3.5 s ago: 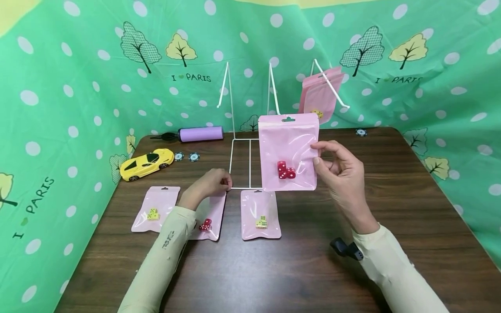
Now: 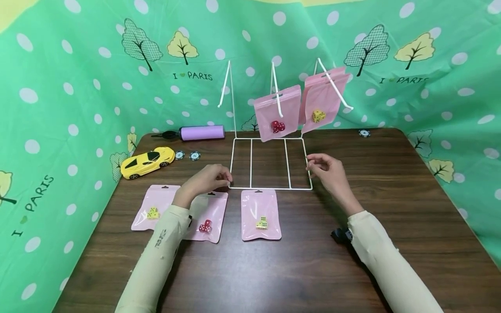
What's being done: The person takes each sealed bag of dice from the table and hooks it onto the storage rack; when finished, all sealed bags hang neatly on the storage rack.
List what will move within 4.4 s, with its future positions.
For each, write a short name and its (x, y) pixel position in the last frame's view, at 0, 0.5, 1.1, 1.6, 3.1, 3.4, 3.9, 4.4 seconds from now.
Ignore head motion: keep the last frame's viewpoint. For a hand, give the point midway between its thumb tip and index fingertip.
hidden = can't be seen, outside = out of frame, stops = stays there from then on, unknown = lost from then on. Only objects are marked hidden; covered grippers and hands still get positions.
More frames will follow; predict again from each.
pink bag with yellow dice: (155, 208) (155, 208) (155, 208) (155, 208) (156, 210) (158, 211) (158, 209) (163, 192)
left hand: (236, 184) (228, 181) (194, 181) (163, 190) (152, 208) (154, 211) (154, 207) (157, 194)
right hand: (317, 160) (320, 180) (318, 186) stops

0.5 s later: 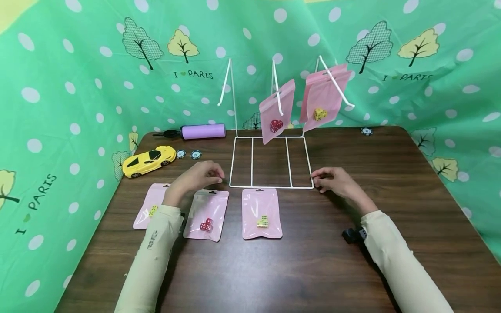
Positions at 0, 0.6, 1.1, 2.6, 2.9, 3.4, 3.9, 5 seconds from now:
pink bag with yellow dice: (153, 206) (153, 206) (153, 206) (157, 209) (160, 210) (160, 207) (164, 191) (192, 144)
left hand: (229, 180) (195, 179) (165, 189) (154, 207) (156, 209) (156, 206) (159, 193) (183, 150)

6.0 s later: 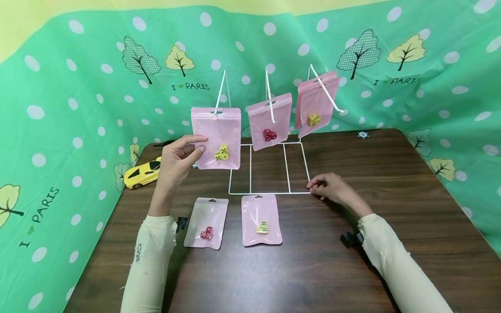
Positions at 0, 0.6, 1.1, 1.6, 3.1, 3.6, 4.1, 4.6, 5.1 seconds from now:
pink bag with yellow dice: (216, 138) (221, 115) (227, 103) stops
left hand: (211, 144) (218, 125) (220, 114) (213, 119) (200, 217) (205, 222) (207, 225) (208, 226) (211, 219)

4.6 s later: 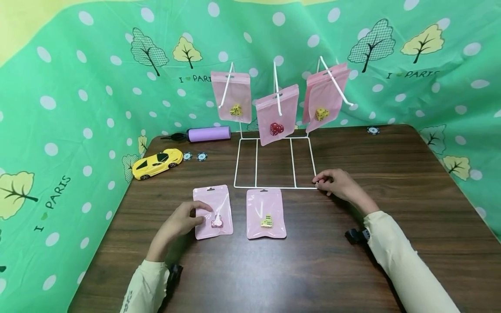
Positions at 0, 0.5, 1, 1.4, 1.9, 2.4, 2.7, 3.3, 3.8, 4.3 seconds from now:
pink bag with red dice: (213, 211) (217, 207) (213, 171) (215, 139) (220, 129) (228, 113) (228, 109) (229, 104) stops
left hand: (213, 218) (216, 212) (212, 179) (214, 150) (221, 137) (229, 117) (230, 113) (217, 117) (224, 150) (237, 182)

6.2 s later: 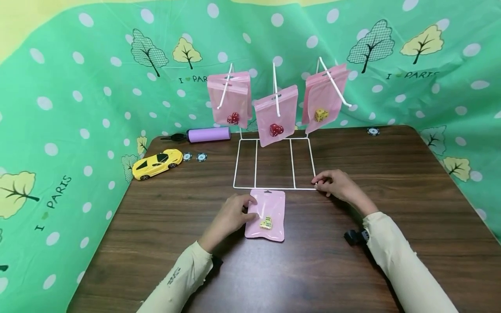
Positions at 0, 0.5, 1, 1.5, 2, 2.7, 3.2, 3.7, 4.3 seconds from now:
pink bag with yellow dice: (265, 215) (268, 219) (268, 223) (272, 210) (269, 178) (279, 144) (275, 130) (275, 118) hidden
left hand: (263, 212) (263, 214) (263, 217) (267, 209) (264, 182) (270, 151) (270, 135) (270, 123) unknown

